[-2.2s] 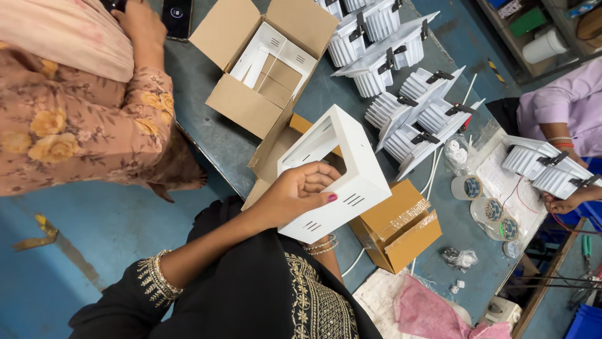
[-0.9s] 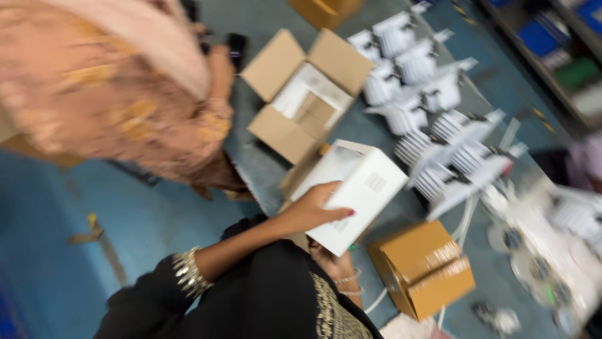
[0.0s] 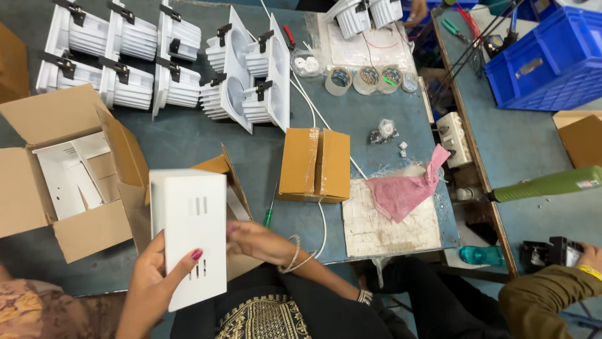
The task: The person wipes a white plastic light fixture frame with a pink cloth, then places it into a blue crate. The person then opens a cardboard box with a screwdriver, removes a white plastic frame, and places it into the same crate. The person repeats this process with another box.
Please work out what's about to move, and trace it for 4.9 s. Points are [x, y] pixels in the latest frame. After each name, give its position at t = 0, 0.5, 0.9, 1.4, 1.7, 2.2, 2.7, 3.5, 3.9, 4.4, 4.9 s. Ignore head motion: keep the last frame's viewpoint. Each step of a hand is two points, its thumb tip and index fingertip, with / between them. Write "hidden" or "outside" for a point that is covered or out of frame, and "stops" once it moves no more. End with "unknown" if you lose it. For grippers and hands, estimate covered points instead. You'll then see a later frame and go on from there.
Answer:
white square light fixture frame: [189, 235] [216, 199] [225, 212] [230, 228] [234, 229] [240, 232] [236, 238] [237, 236] [248, 189] [265, 186] [272, 181]
left hand: [197, 254]/[195, 232] [187, 234]/[173, 204] [145, 227]/[171, 208] [163, 257]/[171, 224] [175, 287]/[173, 238] [180, 313]/[176, 238] [178, 319]/[160, 235] [172, 225]/[215, 223] [194, 195]/[230, 200] [210, 182]/[238, 189] [215, 188]/[232, 199]
right hand: [230, 233]/[213, 237] [282, 186]/[274, 179] [277, 188]/[279, 195] [275, 185]/[278, 201] [285, 177]/[283, 202] [301, 177]/[277, 190] [298, 184]/[279, 188] [272, 199]/[279, 159] [282, 208]/[305, 159] [321, 181]/[313, 160] [330, 188]/[319, 172]

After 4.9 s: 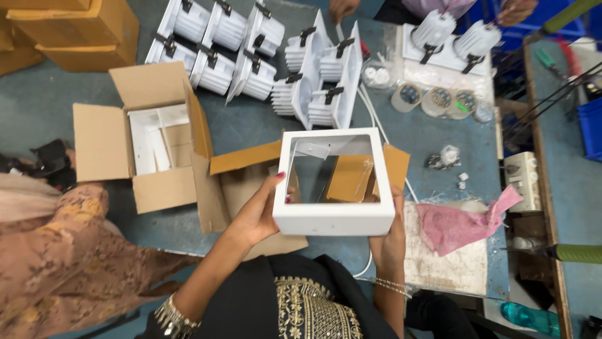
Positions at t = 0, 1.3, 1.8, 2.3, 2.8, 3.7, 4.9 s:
white square light fixture frame: [334, 182] [322, 211] [331, 207] [325, 208] [327, 201] [323, 194] [330, 225]
pink cloth: [461, 222] [461, 222] [457, 223] [463, 231] [462, 259] [458, 246] [390, 188]
translucent plastic bottle: hidden hidden hidden [463, 209] [492, 228] hidden [466, 235]
left hand: [280, 176]/[291, 190] [287, 218]/[290, 167] [300, 209]/[301, 166] [295, 212]/[295, 168] [299, 196]/[295, 153] [296, 166]/[294, 139] [295, 214]/[301, 171]
right hand: [393, 201]/[383, 182] [383, 252]/[382, 203] [470, 214]/[492, 218] [497, 235]/[502, 237] [482, 261]/[475, 247] [482, 239]/[493, 243] [403, 210]/[393, 201]

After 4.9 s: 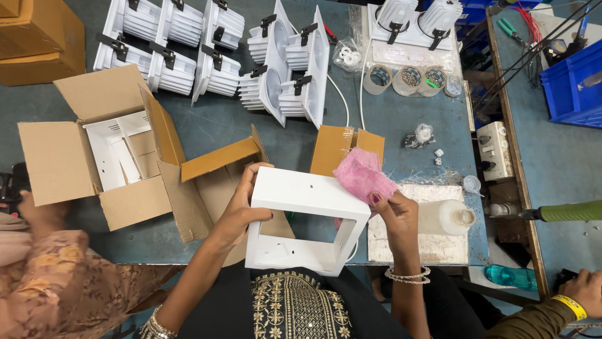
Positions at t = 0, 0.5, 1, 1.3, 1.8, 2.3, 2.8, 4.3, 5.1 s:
white square light fixture frame: [307, 221] [305, 217] [306, 216] [307, 220] [304, 222] [361, 214] [329, 211] [359, 148] [365, 148]
pink cloth: [363, 176] [374, 175] [369, 188] [371, 177] [371, 181] [410, 190] [383, 185] [417, 139] [422, 141]
left hand: [269, 214]/[271, 169] [265, 215]/[269, 170] [267, 213]/[274, 169] [266, 217]/[275, 174] [264, 221]/[271, 176] [325, 227]/[328, 178] [297, 231]/[291, 182] [388, 127]/[376, 140] [385, 123]/[373, 137]
right hand: [378, 197]/[368, 189] [379, 197]/[371, 190] [377, 218]/[370, 212] [373, 205]/[368, 197] [372, 208]/[367, 217] [416, 222]/[404, 219] [388, 214]/[379, 211] [405, 162]/[404, 168] [407, 160]/[402, 171]

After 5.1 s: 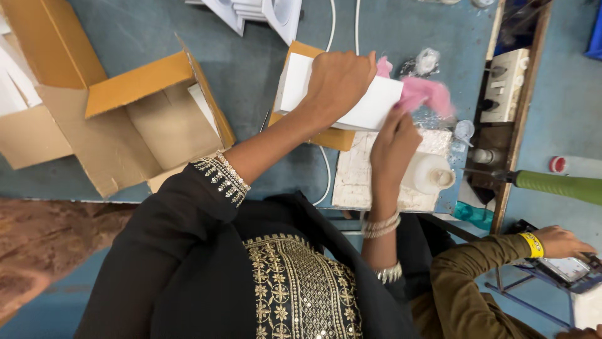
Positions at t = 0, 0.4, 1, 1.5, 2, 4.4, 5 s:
pink cloth: [420, 96] [431, 105] [412, 95] [412, 104] [415, 96] [405, 95] [365, 150]
left hand: [374, 58]/[355, 78] [375, 51]/[356, 73] [378, 57]/[357, 75] [370, 63]/[361, 70] [377, 61]/[371, 64] [372, 70]/[366, 74] [366, 58]/[357, 63]
right hand: [394, 115]/[386, 127] [444, 132]/[435, 121] [397, 106]/[396, 113] [399, 112]/[397, 131] [401, 102]/[402, 123] [405, 102]/[400, 120] [364, 163]/[362, 170]

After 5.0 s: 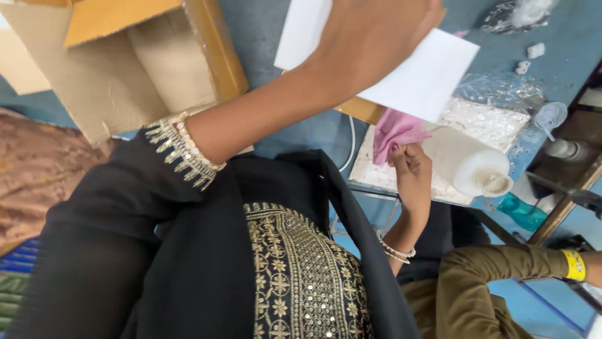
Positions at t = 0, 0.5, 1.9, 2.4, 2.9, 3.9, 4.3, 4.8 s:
white square light fixture frame: [378, 57] [379, 50] [339, 37] [314, 17] [327, 32] [341, 119] [341, 137] [343, 168]
pink cloth: [397, 132] [377, 140] [486, 244] [438, 186] [442, 177] [456, 180] stops
left hand: [426, 4]/[410, 12] [447, 121]/[467, 28] outside outside outside outside/[381, 6] [427, 16]/[389, 36] [216, 172]/[261, 99]
right hand: [392, 148]/[388, 155] [388, 135]/[384, 144] [553, 295]/[525, 280] [482, 210]/[489, 207] [488, 192]/[498, 194] [367, 240]/[430, 161] [363, 215]/[392, 166] [395, 222]/[409, 163]

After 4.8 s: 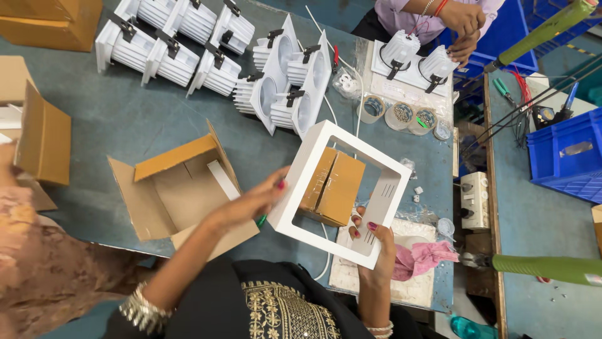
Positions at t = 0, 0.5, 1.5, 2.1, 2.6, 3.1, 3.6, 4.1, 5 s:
white square light fixture frame: [340, 195] [323, 212] [222, 207] [127, 291] [141, 324] outside outside outside hidden
flat white bracket strip: [224, 181] [224, 181] [224, 181] [217, 169] [224, 192] [206, 189] outside hidden hidden
left hand: [285, 182]/[296, 167] [265, 210]/[280, 193] [172, 243]/[185, 206] outside/[117, 303] outside outside outside outside unknown
right hand: [373, 227]/[371, 201] [363, 240]/[357, 220] [255, 228]/[270, 191] [209, 188]/[210, 182] [222, 176]/[224, 171] [192, 192]/[179, 190] outside unknown

